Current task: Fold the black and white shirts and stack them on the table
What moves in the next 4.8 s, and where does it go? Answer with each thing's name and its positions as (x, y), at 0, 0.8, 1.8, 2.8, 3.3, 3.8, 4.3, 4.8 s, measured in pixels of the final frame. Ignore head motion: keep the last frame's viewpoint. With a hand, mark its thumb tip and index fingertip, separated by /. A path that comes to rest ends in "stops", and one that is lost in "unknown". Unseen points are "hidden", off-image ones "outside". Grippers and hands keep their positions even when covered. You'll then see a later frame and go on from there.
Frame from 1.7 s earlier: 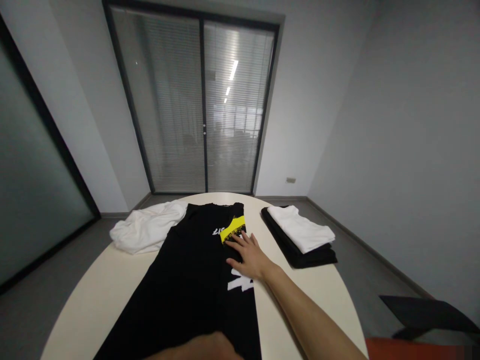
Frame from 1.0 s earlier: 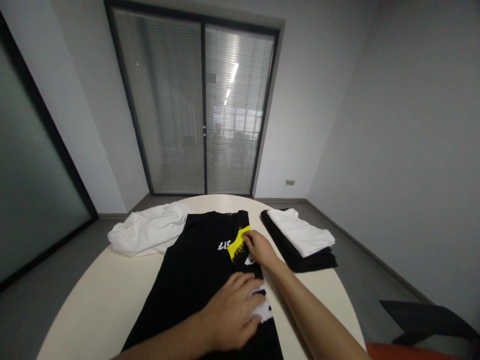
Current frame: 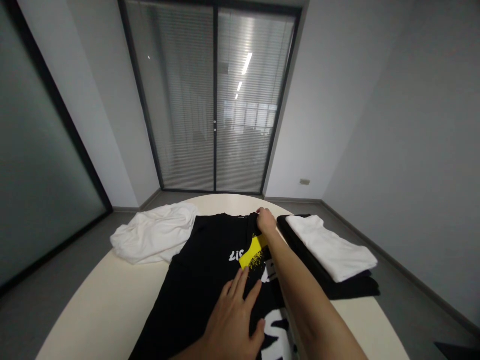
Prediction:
black shirt with yellow and white print: (217, 292) (216, 298) (220, 304) (231, 300) (239, 305) (251, 309) (245, 300) (246, 298)
left hand: (259, 325)/(261, 281) (266, 324)/(259, 281) (262, 295)/(254, 267) (203, 244)/(203, 232) (214, 253)/(213, 241) (205, 245)/(205, 240) (206, 240)/(201, 227) (202, 222)/(201, 224)
right hand: (261, 213)/(258, 212) (246, 225)/(253, 218) (245, 244)/(248, 236) (289, 275)/(295, 276) (307, 291)/(304, 287) (285, 271)/(285, 265) (236, 252)/(241, 244) (226, 270)/(228, 247)

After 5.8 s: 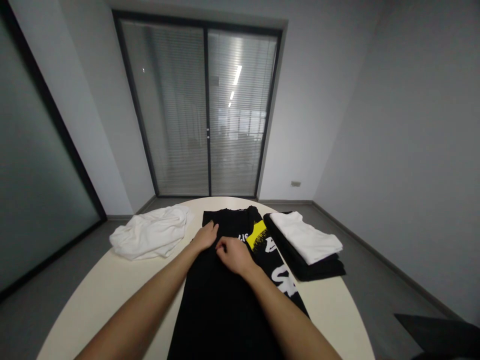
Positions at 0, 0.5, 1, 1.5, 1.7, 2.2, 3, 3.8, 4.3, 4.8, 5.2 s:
black shirt with yellow and white print: (234, 282) (233, 283) (230, 284) (229, 285) (229, 286) (231, 287) (230, 285) (229, 274) (231, 271) (231, 278) (228, 281)
right hand: (220, 250)/(215, 251) (233, 242)/(230, 239) (230, 244)/(228, 239) (229, 245)/(227, 240) (227, 247)/(225, 236) (227, 247)/(226, 235) (227, 246)/(226, 239) (204, 216)/(210, 217) (207, 213)/(210, 210) (202, 229)/(207, 221) (228, 241)/(239, 228)

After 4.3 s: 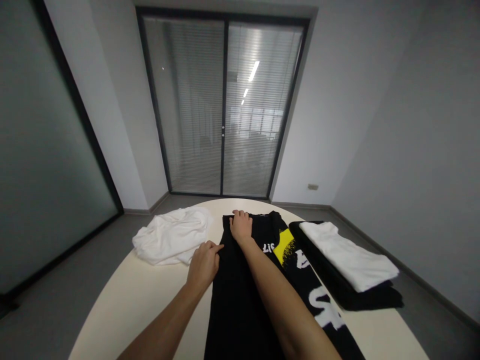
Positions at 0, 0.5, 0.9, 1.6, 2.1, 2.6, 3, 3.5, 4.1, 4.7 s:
black shirt with yellow and white print: (260, 288) (262, 297) (259, 301) (268, 306) (283, 307) (286, 313) (289, 316) (289, 317) (292, 317) (295, 319)
left hand: (215, 254)/(223, 246) (219, 255)/(221, 248) (220, 254)/(221, 249) (231, 250)/(230, 239) (262, 264)/(266, 253) (259, 304)/(279, 313) (258, 333)/(276, 348) (265, 337)/(272, 349) (290, 337)/(304, 342) outside
right hand: (231, 219)/(233, 215) (227, 238)/(231, 228) (256, 253)/(266, 238) (262, 263)/(260, 251) (274, 254)/(267, 245) (275, 253)/(268, 250) (281, 248)/(273, 248) (282, 248)/(274, 249) (281, 248)/(275, 251) (281, 249)/(275, 253)

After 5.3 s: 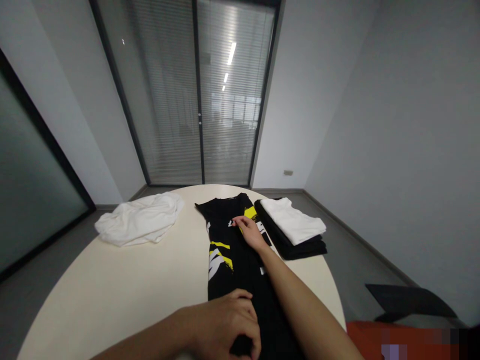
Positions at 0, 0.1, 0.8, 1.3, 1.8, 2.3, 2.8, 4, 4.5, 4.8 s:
black shirt with yellow and white print: (239, 266) (239, 266) (238, 264) (236, 258) (238, 256) (238, 257) (225, 259) (214, 266) stops
left hand: outside outside (263, 356)/(280, 346) (227, 280)/(233, 254) (229, 279)/(234, 248) (226, 272)/(232, 247) (205, 263)/(219, 243) outside/(213, 358) outside outside
right hand: (236, 218)/(233, 222) (236, 219)/(233, 222) (228, 222)/(226, 222) (202, 210)/(209, 208) (218, 201)/(220, 198) (223, 211)/(227, 202) (231, 226)/(234, 212) (236, 234)/(238, 226) unknown

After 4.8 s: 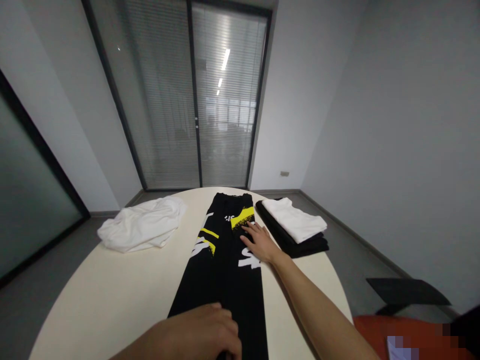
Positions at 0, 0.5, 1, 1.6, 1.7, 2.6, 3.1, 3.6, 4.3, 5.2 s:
black shirt with yellow and white print: (225, 264) (226, 265) (225, 265) (225, 265) (226, 266) (224, 264) (226, 262) (227, 262) (241, 265) (239, 254)
left hand: outside (211, 335)/(230, 324) (235, 310)/(239, 318) outside outside (209, 329)/(213, 326) (213, 335)/(213, 329) (220, 337)/(226, 318) (235, 306)/(242, 278) (224, 291)/(229, 254)

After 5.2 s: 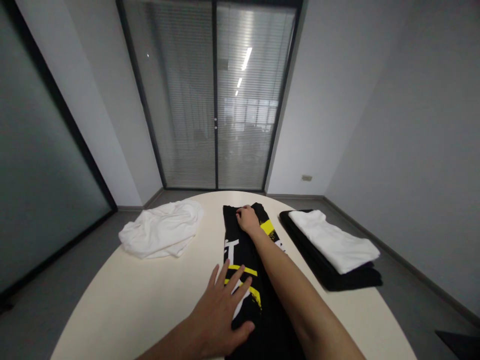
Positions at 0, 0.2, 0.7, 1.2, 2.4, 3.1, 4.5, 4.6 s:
black shirt with yellow and white print: (264, 278) (264, 277) (262, 276) (264, 282) (262, 285) (256, 286) (259, 290) (260, 288)
left hand: (249, 331)/(253, 280) (248, 330)/(253, 280) (248, 332)/(252, 281) (250, 329)/(252, 281) (243, 321)/(252, 279) (235, 314)/(248, 277) (247, 352)/(261, 306) (247, 349)/(258, 297)
right hand: (238, 213)/(237, 212) (228, 219)/(228, 217) (227, 214)/(227, 215) (219, 226)/(222, 218) (252, 222)/(251, 219) (253, 220)/(254, 215) outside outside

